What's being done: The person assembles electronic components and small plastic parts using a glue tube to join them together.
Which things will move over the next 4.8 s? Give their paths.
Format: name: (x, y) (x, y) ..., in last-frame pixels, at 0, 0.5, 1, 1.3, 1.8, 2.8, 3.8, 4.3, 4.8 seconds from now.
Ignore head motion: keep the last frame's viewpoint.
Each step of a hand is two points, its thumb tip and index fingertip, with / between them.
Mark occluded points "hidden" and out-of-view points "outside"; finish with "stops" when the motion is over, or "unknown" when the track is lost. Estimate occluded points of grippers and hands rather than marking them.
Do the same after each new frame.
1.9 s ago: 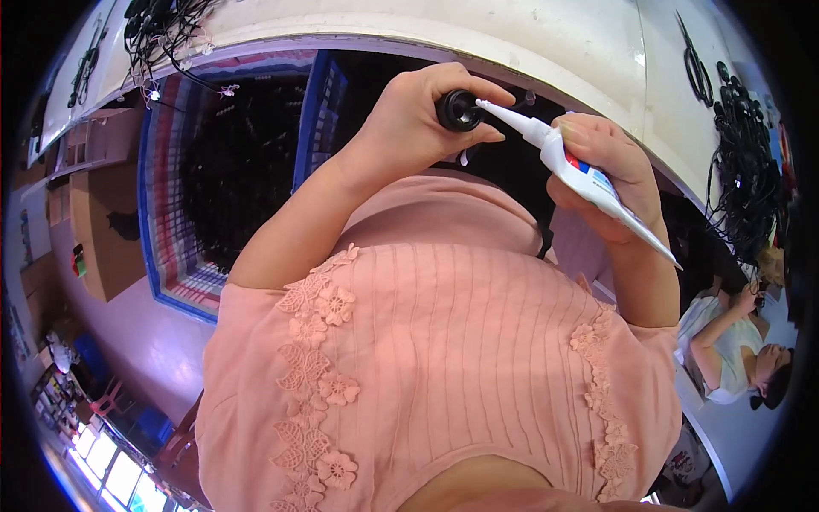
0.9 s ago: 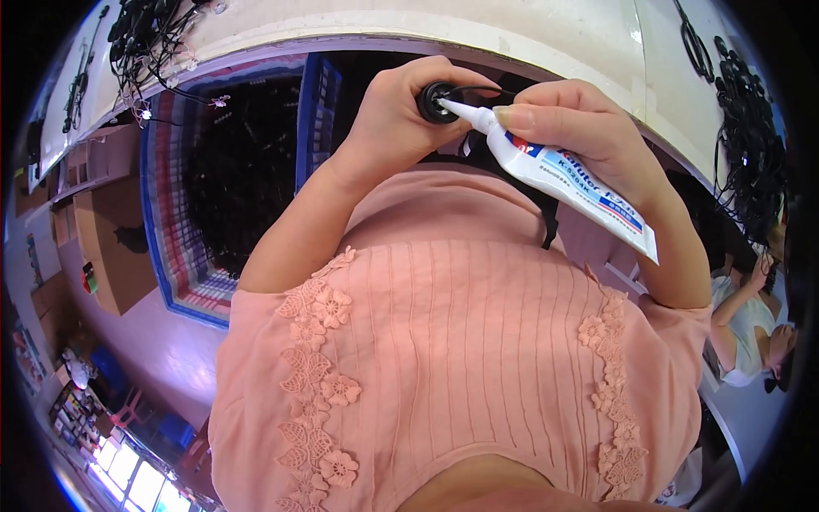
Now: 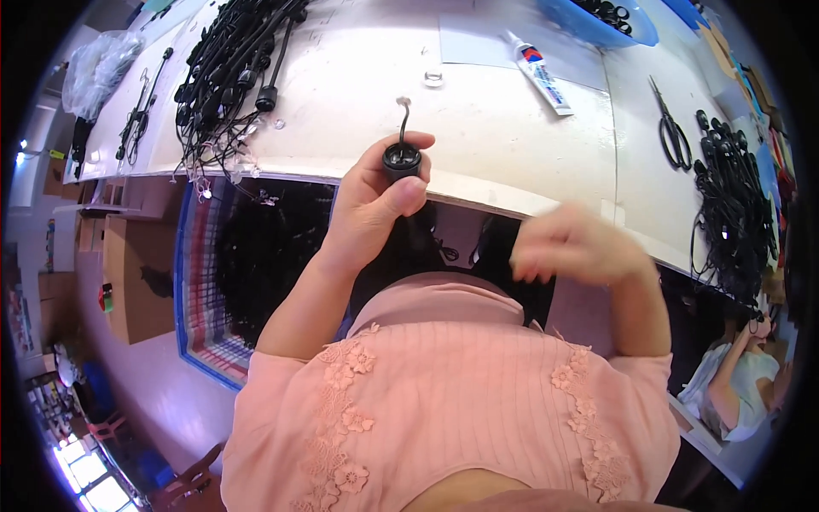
black stem lamp with wire: (402, 160) (444, 170) (448, 182) (459, 198) (435, 189) (443, 201) (458, 233) (460, 227) (461, 223)
left hand: (425, 186)/(431, 141) (471, 206)/(474, 145) (476, 221)/(485, 159) (473, 237)/(482, 175) (454, 229)/(453, 173) (458, 241)/(473, 205) (461, 241)/(475, 241) (459, 238)/(477, 240) (464, 229)/(478, 235)
right hand: (522, 250)/(512, 251) (443, 250)/(439, 250) (433, 259)/(439, 262) (433, 256)/(435, 251) (446, 256)/(445, 226) (480, 261)/(474, 240) (487, 250)/(477, 244) (481, 255)/(470, 248) (487, 243)/(475, 240)

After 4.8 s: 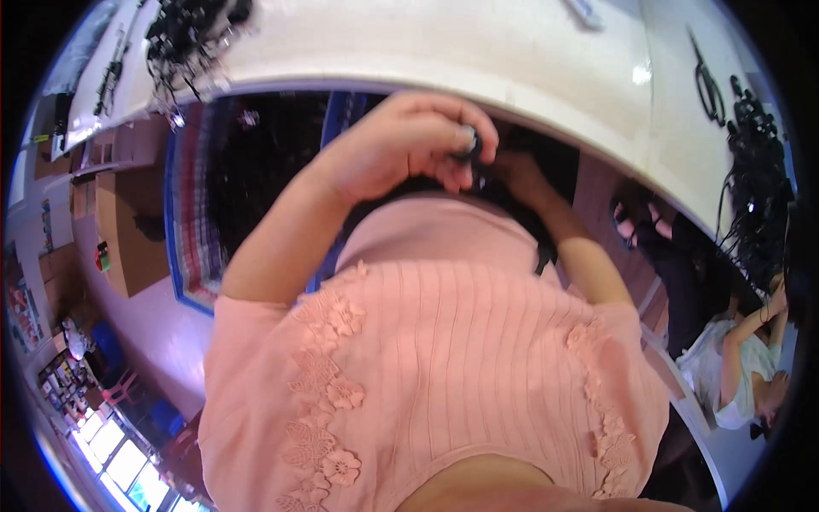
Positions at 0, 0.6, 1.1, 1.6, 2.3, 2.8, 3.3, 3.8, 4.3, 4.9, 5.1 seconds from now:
black stem lamp with wire: (468, 143) (456, 145) (493, 99) (431, 55) (379, 38) (364, 28) (392, 3) outside (459, 9) (424, 22) (423, 25)
small clear lens: outside outside outside outside outside outside outside hidden hidden outside (422, 4)
left hand: (474, 137)/(489, 148) (470, 151)/(489, 153) (517, 154)/(537, 100) (436, 86)/(459, 37) (389, 60)/(401, 14) (377, 45)/(383, 4) (365, 13)/outside outside/(447, 6) (461, 34)/(478, 24) (422, 49)/(449, 33) (414, 55)/(444, 35)
right hand: (495, 171)/(483, 167) (487, 159)/(479, 149) (487, 150)/(478, 142) (436, 169)/(440, 164) (434, 1)/outside (447, 1)/outside (459, 9)/(473, 3) outside (500, 7)/outside outside outside

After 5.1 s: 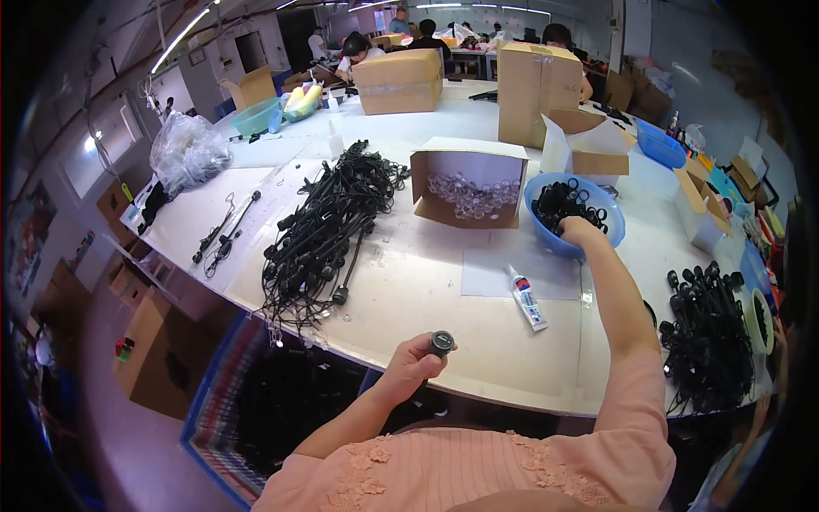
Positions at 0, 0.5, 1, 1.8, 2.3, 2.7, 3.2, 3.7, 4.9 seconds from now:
black stem lamp with wire: (442, 344) (433, 345) (416, 349) (421, 347) (442, 355) (451, 356) (452, 360) (454, 355) (448, 349)
small clear lens: (442, 340) (434, 341) (415, 347) (418, 346) (439, 354) hidden hidden hidden hidden
black ring cap: hidden hidden (477, 326) (472, 328) (466, 333) (455, 352) (461, 354) (464, 349) (459, 341)
left hand: (435, 361)/(452, 351) (431, 356)/(445, 347) (409, 364)/(433, 351) (419, 359)/(438, 350) (436, 365)/(454, 359) (447, 369)/(456, 362) (451, 374)/(462, 365) (455, 370)/(462, 364) (454, 361)/(458, 352)
right hand: (564, 241)/(561, 233) (548, 212)/(544, 210) (477, 311)/(477, 313) (477, 334)/(474, 315) (468, 347)/(457, 326) (465, 362)/(446, 340) (463, 375)/(457, 351) (464, 370)/(461, 341) (465, 358)/(467, 337)

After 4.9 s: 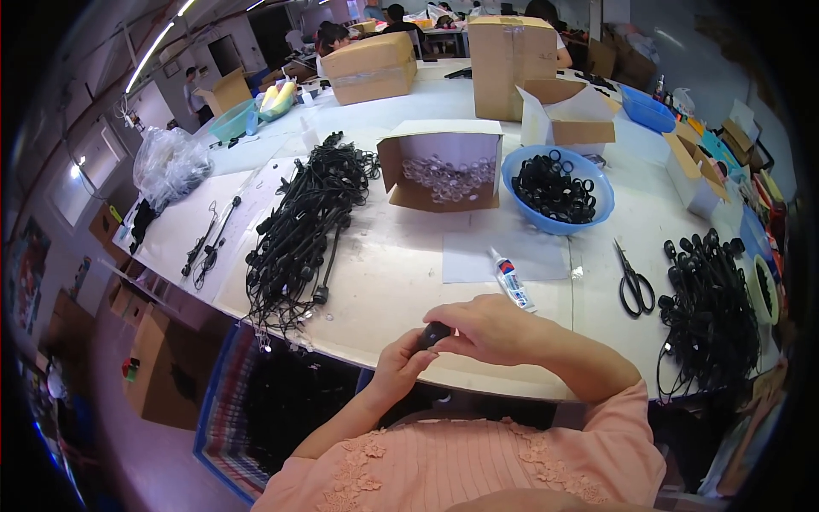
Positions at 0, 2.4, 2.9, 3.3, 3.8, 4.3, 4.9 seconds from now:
black stem lamp with wire: (429, 339) hidden (738, 255) hidden hidden hidden hidden
left hand: (436, 352)/(440, 341) (427, 311)/(446, 302) (434, 315)/(449, 307) (463, 322)/(473, 310) (270, 236)/(264, 227) (263, 241)/(258, 245) (270, 225)/(266, 228)

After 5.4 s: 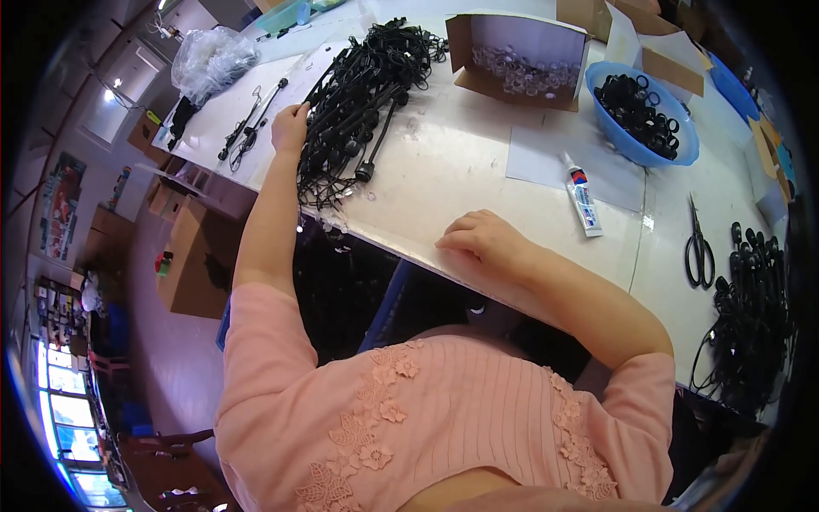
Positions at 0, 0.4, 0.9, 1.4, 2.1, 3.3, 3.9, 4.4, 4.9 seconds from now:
black stem lamp with wire: hidden (361, 118) (311, 35) (430, 205) (460, 216) (369, 244) (447, 264) (494, 315) (501, 323)
left hand: (308, 104)/(303, 107) (371, 118)/(360, 115) (306, 57)/(306, 58) (395, 201)/(402, 187) (365, 205)/(410, 165) (312, 200)/(335, 174) (459, 281)/(464, 251) (514, 335)/(526, 308) (458, 288)/(469, 278)
right hand: (458, 250)/(445, 248) (459, 250)/(446, 248) (458, 245)/(443, 242) (470, 224)/(465, 175) (505, 285)/(490, 286) (520, 332)/(519, 331) (501, 319)/(496, 302) (486, 297)/(480, 285) (504, 309)/(499, 301)

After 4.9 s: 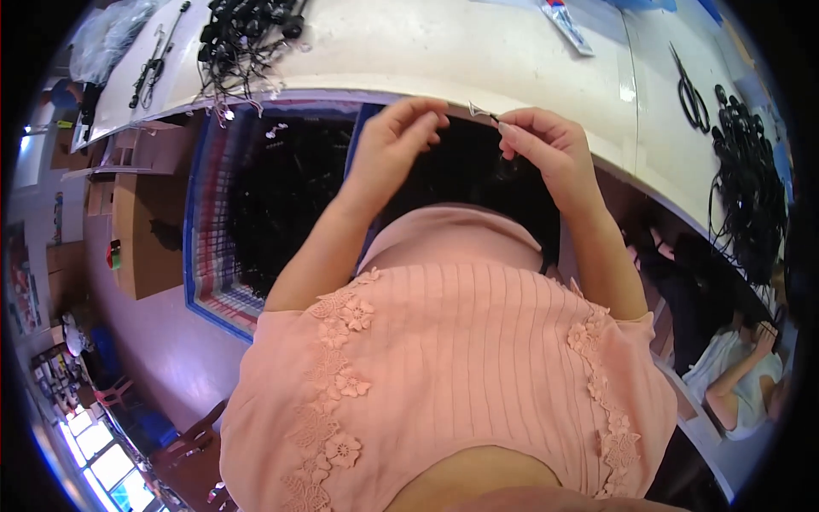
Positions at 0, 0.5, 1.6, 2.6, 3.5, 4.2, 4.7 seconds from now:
black stem lamp with wire: (507, 151) (508, 149) (523, 185) (500, 159) hidden (509, 156) (515, 145)
left hand: (439, 122)/(449, 110) (460, 137)/(468, 119) (482, 155)/(479, 149) (487, 157)/(485, 155) (472, 135)/(479, 139) (503, 154)/(499, 159) (506, 139)/(502, 152)
right hand: (508, 131)/(497, 126) (515, 155)/(511, 146) (507, 160)/(496, 171) (513, 158)/(505, 165) (507, 162)/(506, 153) (523, 159)/(518, 149) (528, 159)/(524, 147)

